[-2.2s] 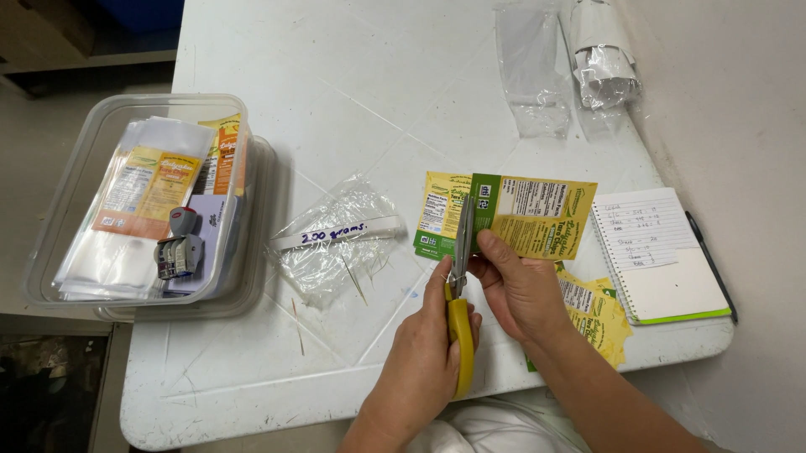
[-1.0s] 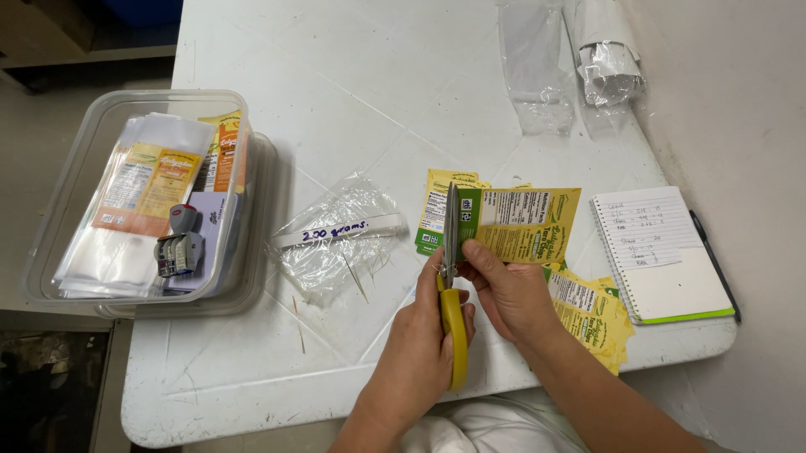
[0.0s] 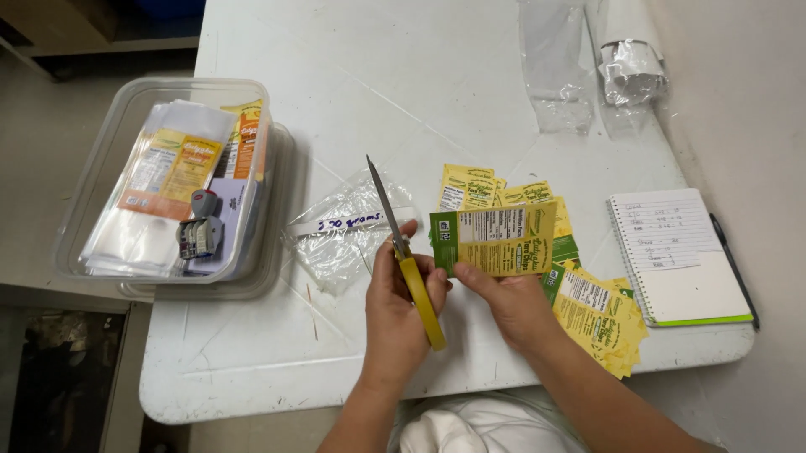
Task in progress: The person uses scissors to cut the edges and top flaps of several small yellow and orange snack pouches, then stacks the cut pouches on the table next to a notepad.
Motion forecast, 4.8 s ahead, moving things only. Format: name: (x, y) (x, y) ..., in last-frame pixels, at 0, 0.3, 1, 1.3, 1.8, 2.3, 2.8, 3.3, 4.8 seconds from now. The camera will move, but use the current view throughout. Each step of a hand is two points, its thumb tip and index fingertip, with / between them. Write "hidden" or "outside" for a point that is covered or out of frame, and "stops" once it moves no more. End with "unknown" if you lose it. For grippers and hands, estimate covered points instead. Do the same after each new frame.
yellow-handled scissors: (407, 258) (398, 238) (411, 242) (469, 291) (475, 296) (473, 295) stops
yellow and green snack label: (494, 240) (488, 235) (510, 258) (543, 221) (556, 219) (554, 219) (552, 219) (537, 229) (533, 231)
left hand: (442, 274)/(416, 227) (434, 260)/(408, 214) (447, 260)/(415, 207) (494, 317)/(464, 249) (489, 323)/(463, 254) (473, 331)/(461, 255) (467, 337)/(467, 262) (474, 323)/(454, 247) (463, 332)/(451, 251)
right hand: (458, 268)/(456, 243) (513, 242)/(514, 217) (479, 263)/(479, 256) (518, 223)/(511, 203) (524, 221)/(525, 193) (520, 222)/(525, 193) (518, 219)/(522, 192) (505, 234)/(503, 209) (500, 235)/(500, 209)

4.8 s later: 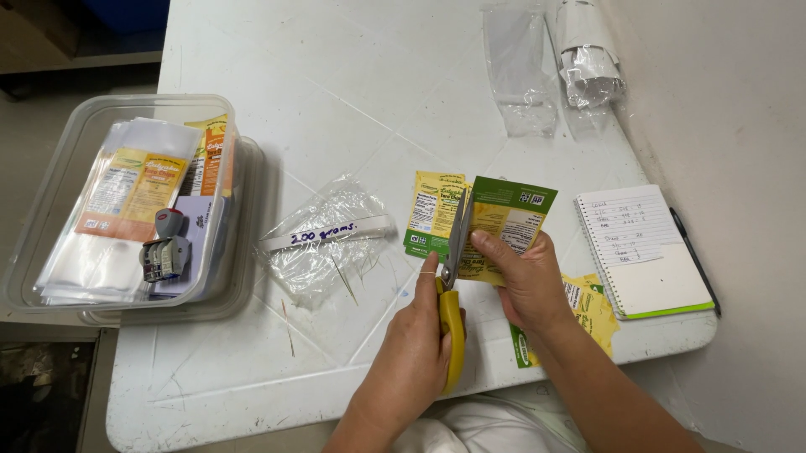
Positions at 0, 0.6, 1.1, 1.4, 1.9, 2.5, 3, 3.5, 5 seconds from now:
yellow-handled scissors: (448, 292) (446, 292) (445, 291) (445, 289) (437, 287) (385, 277) (390, 279) (390, 282) (400, 241)
yellow and green snack label: (505, 230) (503, 232) (498, 237) (495, 241) (510, 227) (575, 308) (590, 312) stops
yellow and green snack label: (513, 211) (513, 211) (513, 211) (513, 211) (513, 211) (513, 211) (513, 211) (523, 216) (589, 168)
left hand: (444, 335)/(428, 255) (446, 329)/(432, 255) (439, 334)/(430, 255) (442, 332)/(429, 253) (458, 318)/(438, 256) (413, 290)/(385, 243) (419, 292)/(389, 245) (419, 295)/(391, 248) (437, 256)/(406, 218)
right hand: (474, 236)/(473, 210) (472, 239)/(470, 213) (468, 243)/(467, 217) (464, 247)/(461, 223) (483, 240)/(485, 230) (589, 312)/(569, 299) (537, 241)/(548, 217) (536, 232)/(539, 216) (572, 200)/(573, 199)

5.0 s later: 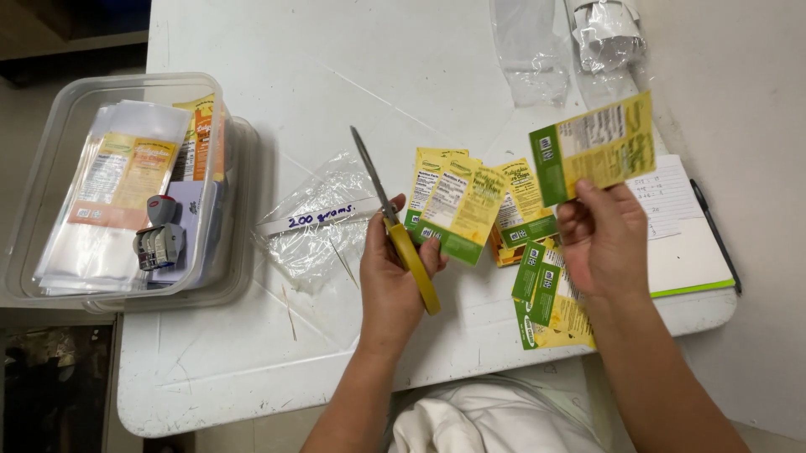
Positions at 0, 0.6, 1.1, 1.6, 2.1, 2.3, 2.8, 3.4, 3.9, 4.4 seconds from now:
yellow-handled scissors: (395, 226) (414, 235) (446, 269) stops
yellow and green snack label: (592, 148) (528, 237) (544, 184) (540, 186) (537, 188) (538, 189) (535, 190) (533, 192) (521, 199) (519, 200)
yellow and green snack label: (462, 209) (446, 208) stops
left hand: (434, 242)/(401, 202) (457, 253)/(420, 196) (470, 293)/(433, 221) (463, 302)/(429, 228) (458, 305)/(428, 229) (456, 307)/(427, 227) (448, 314)/(427, 231) (448, 315)/(433, 237) (448, 311)/(433, 236) (442, 316)/(432, 238)
right hand: (579, 179)/(579, 178) (478, 258)/(479, 248) (491, 198)/(494, 196) (481, 198)/(488, 163) (481, 200)/(488, 161) (481, 201)/(489, 164) (478, 200)/(488, 162) (477, 201)/(488, 168) (469, 211)/(468, 185) (467, 212)/(471, 180)

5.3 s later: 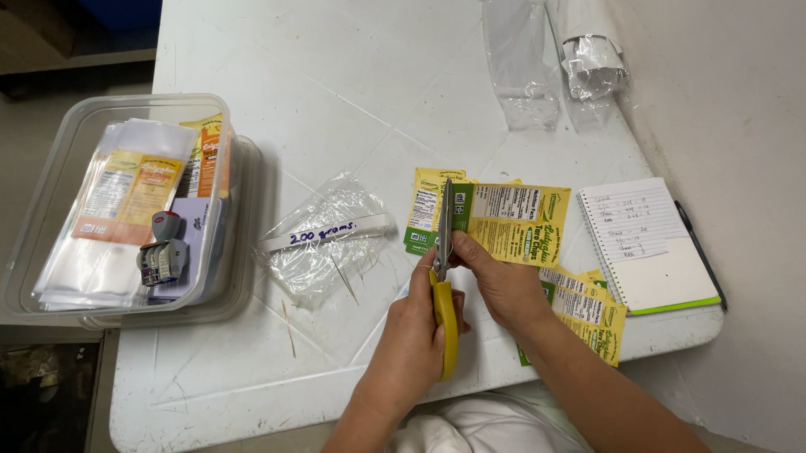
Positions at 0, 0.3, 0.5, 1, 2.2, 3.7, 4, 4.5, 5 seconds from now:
yellow-handled scissors: (442, 282) (417, 275) (402, 277) (379, 280) (402, 253) (450, 286) stops
yellow and green snack label: (508, 224) (527, 235) (572, 290) (578, 315) stops
yellow and green snack label: (455, 223) (455, 223) (455, 223) (455, 223) (486, 227) (519, 196) stops
left hand: (446, 318)/(438, 253) (449, 296)/(424, 249) (431, 295)/(406, 248) (410, 292)/(383, 246) (445, 271)/(415, 222) (458, 319)/(427, 246) (456, 321)/(427, 246) (448, 327)/(428, 248) (446, 327)/(430, 253)
right hand: (457, 235)/(456, 223) (487, 248)/(478, 246) (543, 288)/(528, 274) (493, 256)/(488, 226) (455, 264)/(461, 250) (475, 217)/(470, 191) stops

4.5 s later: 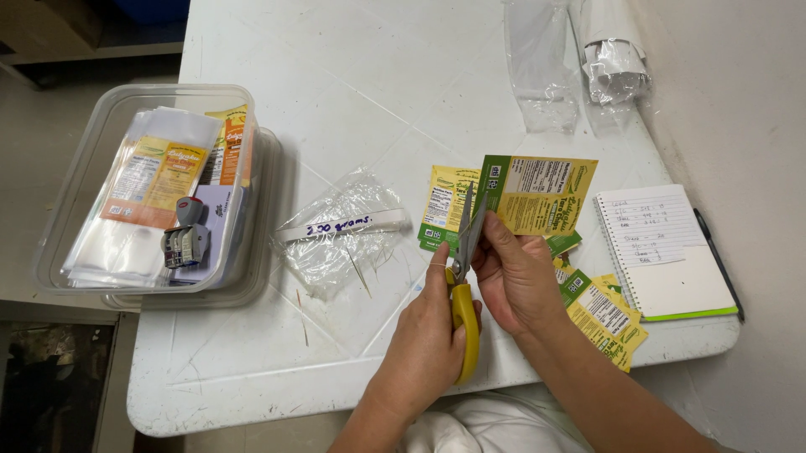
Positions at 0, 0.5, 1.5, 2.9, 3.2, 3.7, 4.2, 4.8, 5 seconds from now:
yellow-handled scissors: (460, 284) (458, 286) (454, 281) (450, 277) (445, 274) (441, 275) (400, 258) (389, 258) (392, 259)
yellow and green snack label: (536, 195) (534, 197) (525, 206) (512, 214) (506, 218) (499, 220) (496, 204) (546, 212) (585, 233)
left hand: (457, 325)/(440, 246) (455, 325)/(442, 250) (452, 322)/(437, 243) (444, 321)/(433, 243) (445, 316)/(429, 237) (440, 317)/(427, 239) (434, 275)/(413, 236) (416, 272)/(418, 241) (418, 272)/(417, 243)
right hand: (488, 218)/(487, 190) (484, 217)/(485, 191) (476, 226)/(479, 193) (463, 236)/(463, 211) (456, 242)/(454, 217) (450, 244)/(454, 217) (467, 233)/(458, 243) (519, 244)/(498, 257) (561, 262)/(536, 259)

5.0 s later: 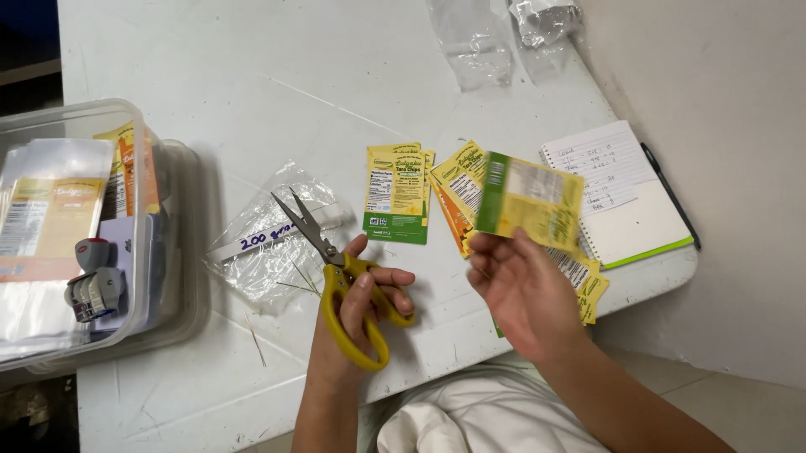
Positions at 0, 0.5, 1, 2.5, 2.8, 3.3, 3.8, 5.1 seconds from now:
yellow-handled scissors: (338, 263) (337, 266) (336, 266) (331, 264) (357, 264) (428, 279) stops
yellow and green snack label: (529, 201) (561, 280) stops
yellow and green snack label: (469, 182) (469, 182) (469, 182) (418, 213) (460, 208) (501, 171) (499, 175) (496, 179)
left hand: (365, 274)/(365, 239) (364, 274)/(363, 241) (364, 275)/(358, 242) (391, 265)/(338, 224) (408, 274)/(367, 221) (450, 303)/(414, 237) (441, 313)/(411, 238) (424, 319)/(406, 243)
right hand: (517, 230)/(492, 232) (550, 294)/(499, 294) (475, 186)/(465, 161) (443, 213)/(450, 190) (420, 240)/(428, 240) (448, 198)/(444, 172) (447, 199)/(443, 170) (440, 202)/(443, 169)

